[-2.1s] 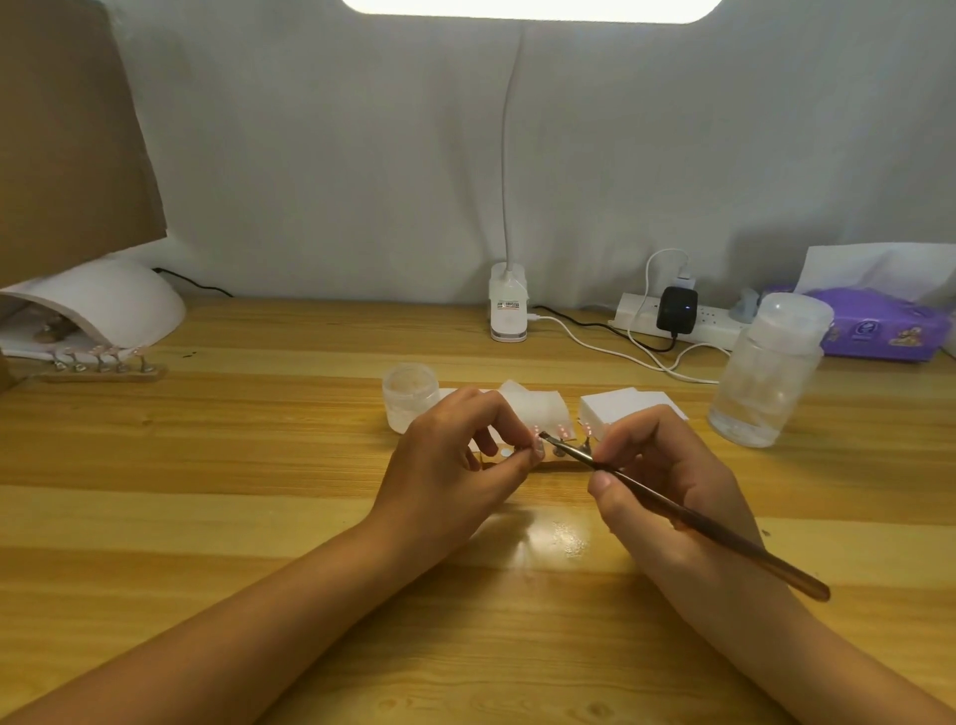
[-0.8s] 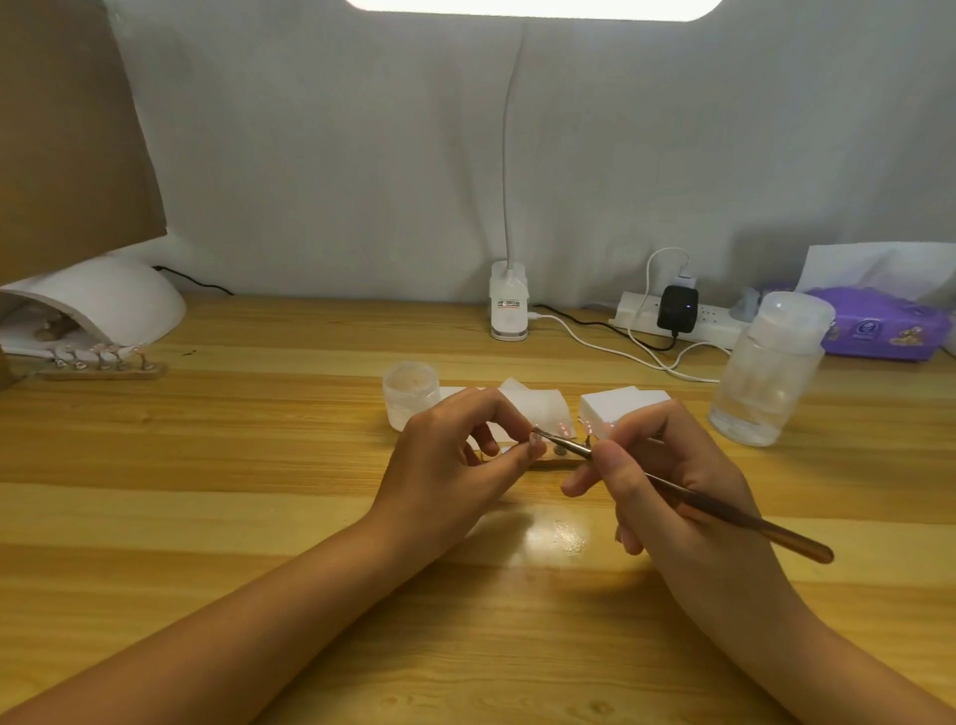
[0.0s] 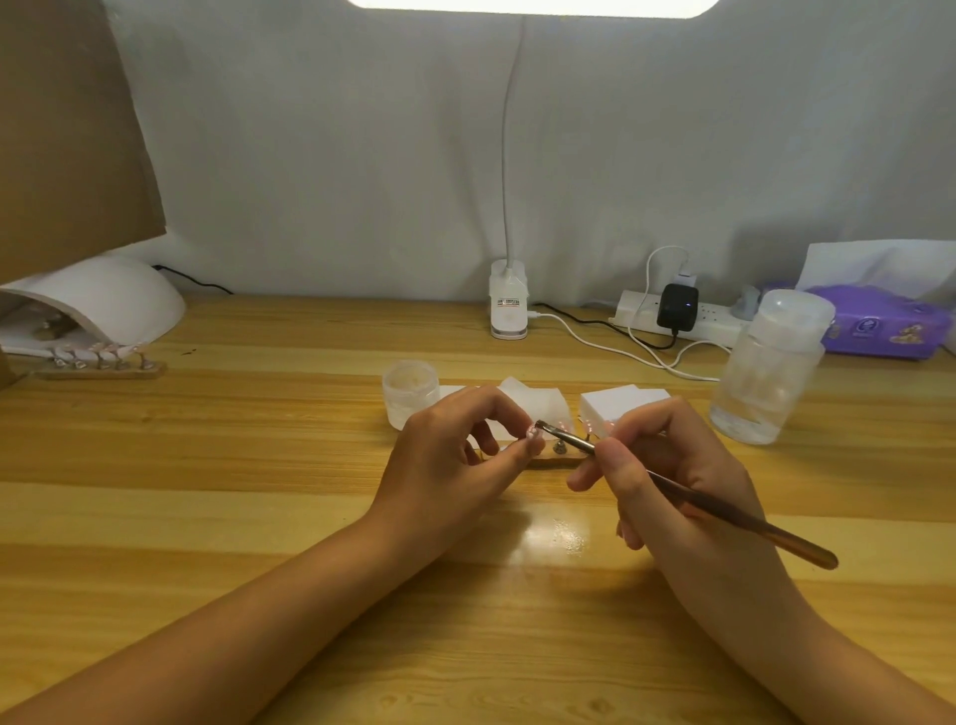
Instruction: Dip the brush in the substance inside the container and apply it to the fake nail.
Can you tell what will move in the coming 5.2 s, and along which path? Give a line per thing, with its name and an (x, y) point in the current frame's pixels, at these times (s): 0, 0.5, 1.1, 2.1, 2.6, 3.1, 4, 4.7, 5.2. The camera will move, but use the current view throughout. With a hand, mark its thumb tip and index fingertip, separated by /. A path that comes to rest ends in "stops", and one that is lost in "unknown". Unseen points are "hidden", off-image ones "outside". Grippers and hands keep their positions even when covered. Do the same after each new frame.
brown-handled nail brush: (687, 495) (701, 506) (667, 521) (696, 514) (677, 519) (683, 519) (678, 527) (685, 531) (733, 522)
pink fake nail on metal peg: (532, 433) (529, 431) (531, 430) (530, 431) (529, 432) (528, 432) (532, 429) (532, 429) (506, 423)
left hand: (541, 441)/(532, 437) (538, 433)/(529, 431) (537, 440)/(529, 436) (539, 435)/(531, 433) (542, 437)/(535, 434) (540, 435)/(535, 434) (542, 438)/(534, 436) (540, 436)/(530, 434) (516, 426)/(513, 423)
right hand: (598, 441)/(608, 446) (605, 446)/(610, 437) (581, 469)/(572, 447) (615, 444)/(603, 431) (584, 468)/(600, 459) (587, 460)/(602, 456) (576, 473)/(591, 466) (586, 480)/(595, 468) (623, 464)/(626, 457)

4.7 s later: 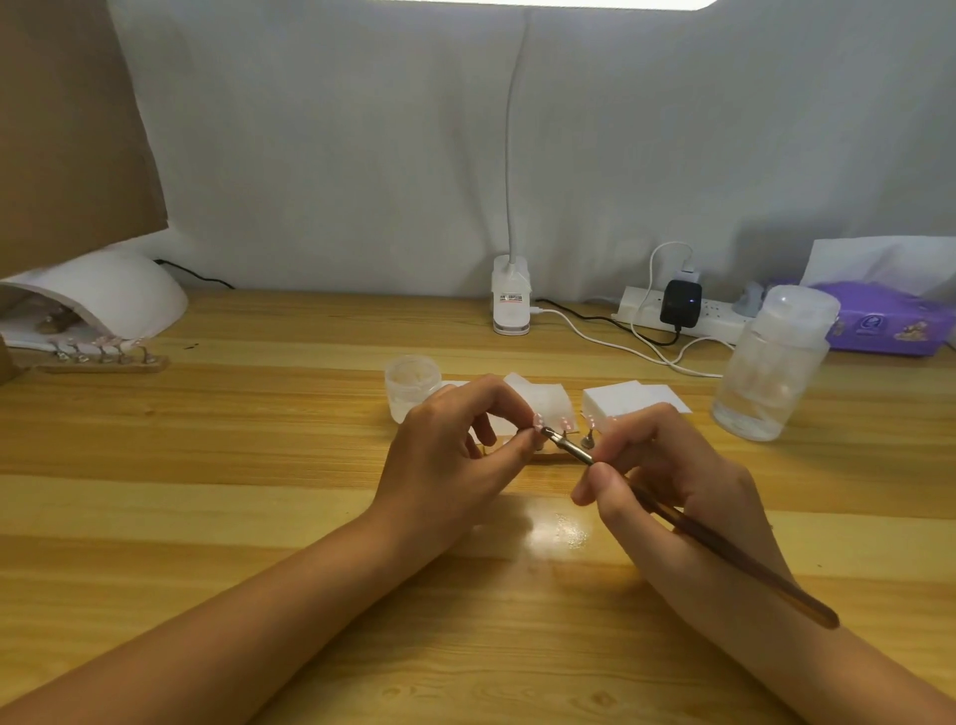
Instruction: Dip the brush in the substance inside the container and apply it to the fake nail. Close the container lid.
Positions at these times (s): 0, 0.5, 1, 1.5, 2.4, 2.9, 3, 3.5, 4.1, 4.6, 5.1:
brown-handled nail brush: (689, 526) (737, 518) (720, 531) (718, 533) (732, 475) (731, 441) (716, 453) (716, 451) (725, 435) (685, 463) (687, 481)
small translucent jar: (412, 389) (412, 389) (412, 389) (412, 389) (412, 389) (412, 389) (412, 389) (414, 391) (430, 362) (568, 444) (560, 468)
black round jar lid: (676, 456) (676, 456) (676, 456) (676, 456) (676, 456) (676, 456) (676, 456) (687, 455) (697, 419) (668, 442) (638, 448)
pink fake nail on metal peg: (535, 425) (509, 418) (509, 429) stops
left hand: (543, 431)/(533, 429) (519, 422)/(515, 418) (513, 434)/(512, 429) (516, 438)/(509, 429) (507, 437)/(514, 431) (498, 433)/(501, 414) (485, 430)/(493, 405) (450, 414)/(385, 354) (462, 392)/(399, 335) (582, 495)/(549, 398) (578, 514)/(575, 425)
right hand: (590, 475)/(598, 463) (627, 460)/(630, 453) (618, 469)/(618, 464) (612, 473)/(614, 466) (646, 401)/(658, 398) (655, 463)/(689, 407) (645, 485)/(673, 421) (653, 475)/(689, 419) (650, 464)/(698, 388) (622, 502)/(647, 406) (594, 488)/(609, 406)

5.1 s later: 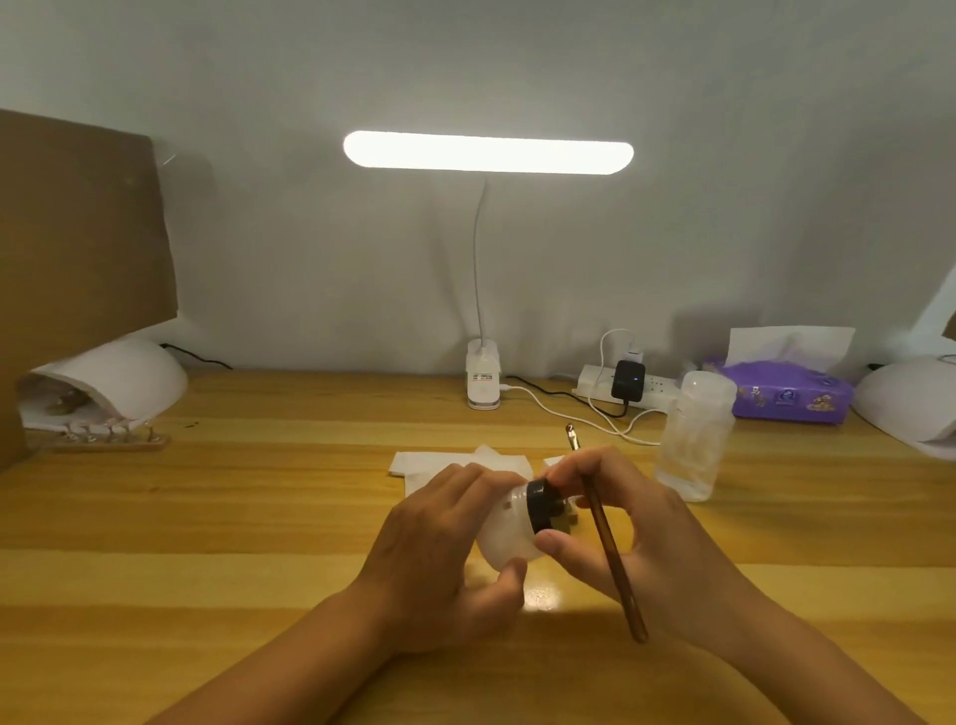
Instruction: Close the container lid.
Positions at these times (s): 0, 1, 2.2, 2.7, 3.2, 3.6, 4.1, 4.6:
brown-handled nail brush: (606, 534) (620, 540) (631, 535) (577, 507) (491, 453) (459, 458) (462, 470) (462, 470)
small translucent jar: (511, 526) (529, 527) (472, 460) (420, 476) (408, 463) (406, 462) (413, 469) (411, 470)
black round jar lid: (545, 505) (562, 512) (492, 437) (421, 452) (406, 437) (407, 437) (412, 444) (410, 445)
wooden stand with fake nails: (568, 516) (568, 516) (568, 516) (568, 516) (568, 516) (568, 516) (568, 516) (496, 505)
left hand: (529, 566)/(528, 491) (553, 565)/(534, 468) (506, 484)/(459, 404) (444, 481)/(402, 429) (423, 470)/(383, 425) (422, 473)/(383, 427) (437, 472)/(389, 424) (433, 478)/(388, 429)
right hand: (536, 541)/(549, 475) (552, 533)/(550, 478) (579, 476)/(564, 454) (566, 505)/(568, 458) (523, 439)/(515, 419) (472, 440)/(471, 441) (532, 449)/(523, 435) (521, 517)/(496, 420)

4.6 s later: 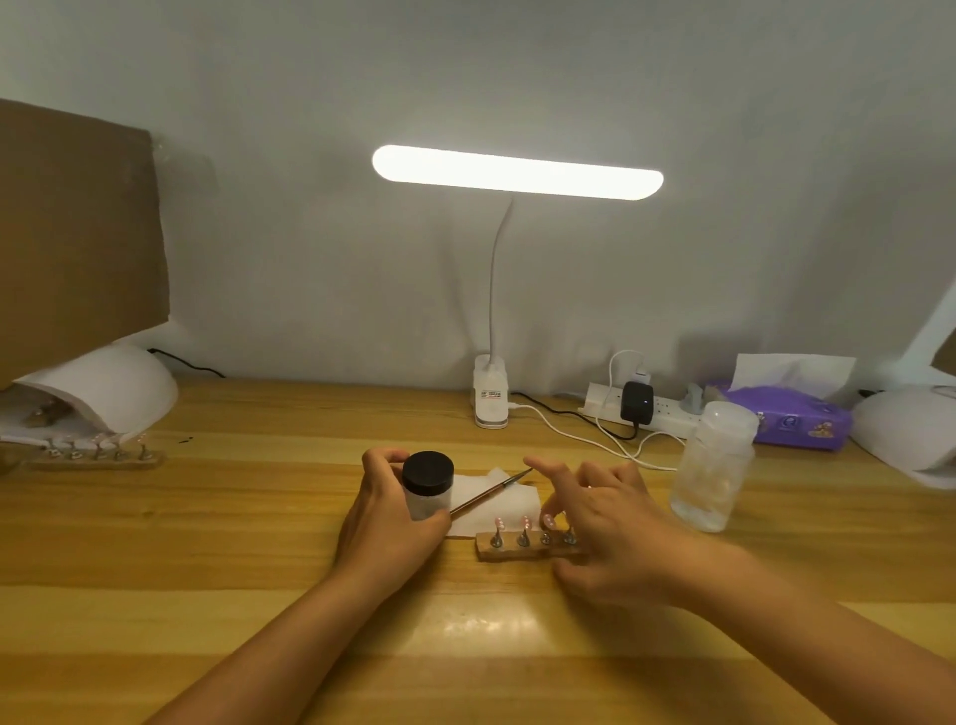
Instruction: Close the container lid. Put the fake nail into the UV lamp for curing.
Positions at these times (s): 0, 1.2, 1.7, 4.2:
small translucent jar: (427, 496) (450, 497) hidden hidden
wooden stand with fake nails: (535, 547) (947, 560) (934, 512) (895, 484)
pink fake nail on metal peg: (497, 532) (907, 527) (901, 483) (868, 462)
left hand: (450, 505)/(404, 454) (912, 573)/(840, 480) (919, 502)/(907, 483) (889, 475)/(867, 466)
right hand: (545, 550)/(520, 448) outside (954, 520)/(945, 450) outside

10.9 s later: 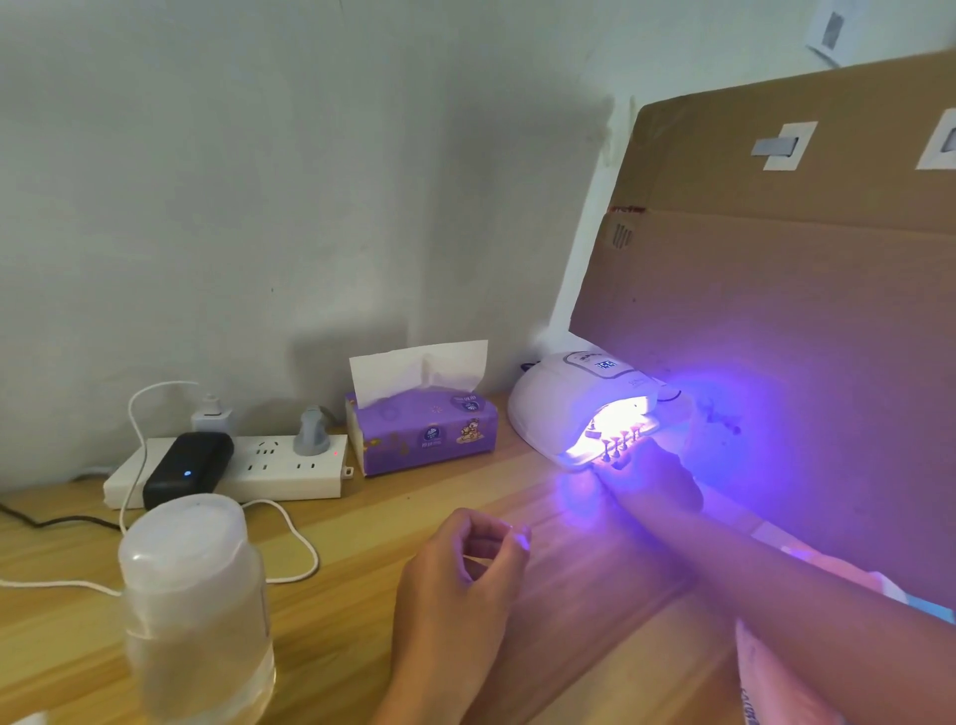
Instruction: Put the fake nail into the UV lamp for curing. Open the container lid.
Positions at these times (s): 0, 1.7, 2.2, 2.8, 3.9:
left hand: (531, 525)/(521, 545) (511, 522)/(505, 547) (431, 682)/outside unknown
right hand: (604, 468)/(623, 472) (571, 509)/(569, 518) (508, 692)/(493, 678) outside outside

